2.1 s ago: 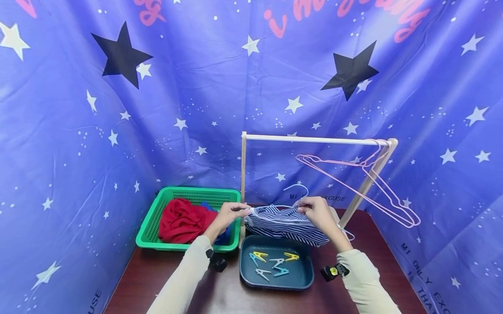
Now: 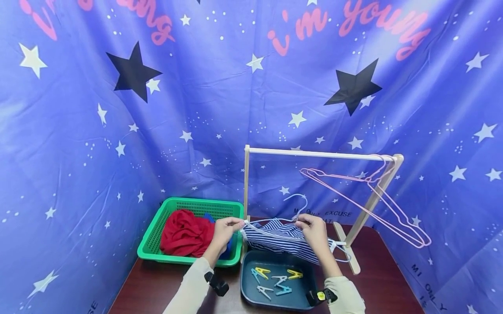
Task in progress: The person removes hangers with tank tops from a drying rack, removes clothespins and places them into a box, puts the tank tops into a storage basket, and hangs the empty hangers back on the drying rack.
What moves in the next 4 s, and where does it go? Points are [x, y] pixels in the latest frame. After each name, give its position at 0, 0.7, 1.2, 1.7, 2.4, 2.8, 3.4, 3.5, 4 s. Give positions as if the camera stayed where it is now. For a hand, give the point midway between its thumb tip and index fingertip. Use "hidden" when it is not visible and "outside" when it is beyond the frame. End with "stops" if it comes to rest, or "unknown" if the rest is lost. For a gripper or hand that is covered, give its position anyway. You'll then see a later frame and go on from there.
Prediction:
light blue wire hanger: [293, 222] [292, 221] [293, 221] [299, 220] [311, 221] [308, 219] [296, 225] [292, 225] [278, 225]
left hand: [250, 223] [245, 220] [242, 218] [240, 215] [249, 218] [248, 217] [258, 223] [261, 225] [272, 232]
right hand: [303, 223] [303, 223] [305, 223] [311, 222] [327, 225] [322, 222] [306, 216] [302, 214] [288, 210]

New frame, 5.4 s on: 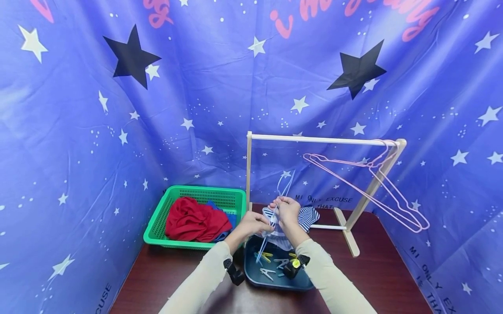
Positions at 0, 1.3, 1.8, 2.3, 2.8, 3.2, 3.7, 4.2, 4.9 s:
light blue wire hanger: [275, 214] [280, 214] [287, 210] [290, 209] [292, 209] [297, 209] [303, 219] [316, 219] [314, 221]
left hand: [279, 229] [271, 240] [265, 244] [262, 242] [256, 242] [255, 242] [252, 239] [254, 231] [264, 214]
right hand: [283, 199] [288, 203] [298, 199] [299, 200] [304, 199] [311, 198] [313, 206] [322, 217] [329, 219]

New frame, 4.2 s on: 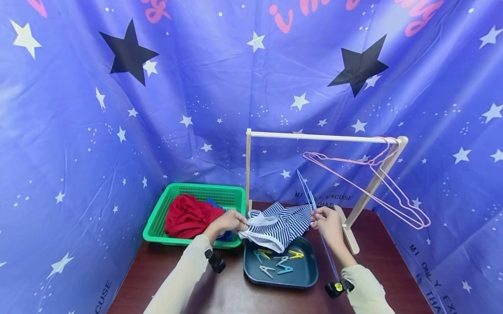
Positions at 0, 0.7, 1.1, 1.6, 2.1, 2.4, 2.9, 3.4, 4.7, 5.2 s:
navy and white striped tank top: [277, 226] [281, 221] [275, 216] [275, 208] [273, 194] [272, 188] [260, 176] [251, 158] [219, 184] [213, 201]
light blue wire hanger: [316, 217] [313, 219] [310, 219] [310, 218] [314, 217] [316, 217] [314, 217] [311, 218] [309, 218] [306, 215]
left hand: [254, 229] [263, 212] [266, 196] [274, 176] [278, 152] [277, 139] [262, 114] [239, 82] [212, 124] [209, 155]

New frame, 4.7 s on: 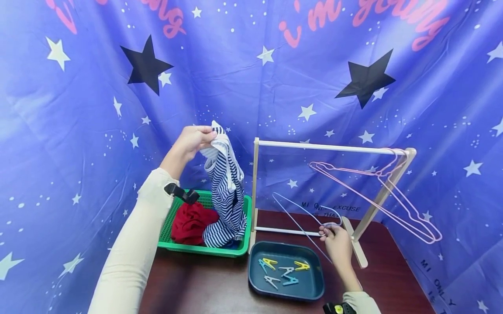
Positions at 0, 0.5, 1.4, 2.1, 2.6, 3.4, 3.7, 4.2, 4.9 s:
navy and white striped tank top: [226, 190] [220, 206] [223, 216] [228, 220] [229, 219] [229, 219] [228, 220] [220, 216] [220, 216]
light blue wire hanger: [316, 227] [312, 225] stops
left hand: [222, 132] [218, 162] [228, 197] [226, 217] [227, 225] [230, 229] [230, 229] [229, 219] [252, 221]
right hand: [330, 230] [326, 227] [325, 217] stops

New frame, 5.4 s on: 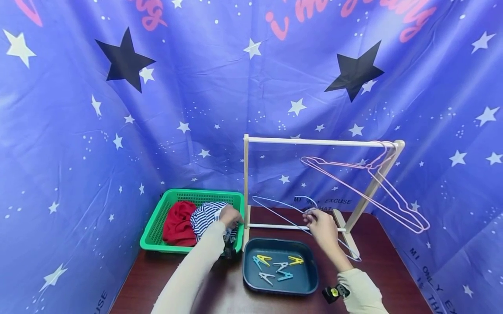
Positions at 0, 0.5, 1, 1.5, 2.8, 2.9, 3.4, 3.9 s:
light blue wire hanger: [303, 219] [303, 218] [311, 214] [328, 199] [354, 181] stops
right hand: [315, 217] [316, 217] [322, 211] [337, 195] [367, 171] stops

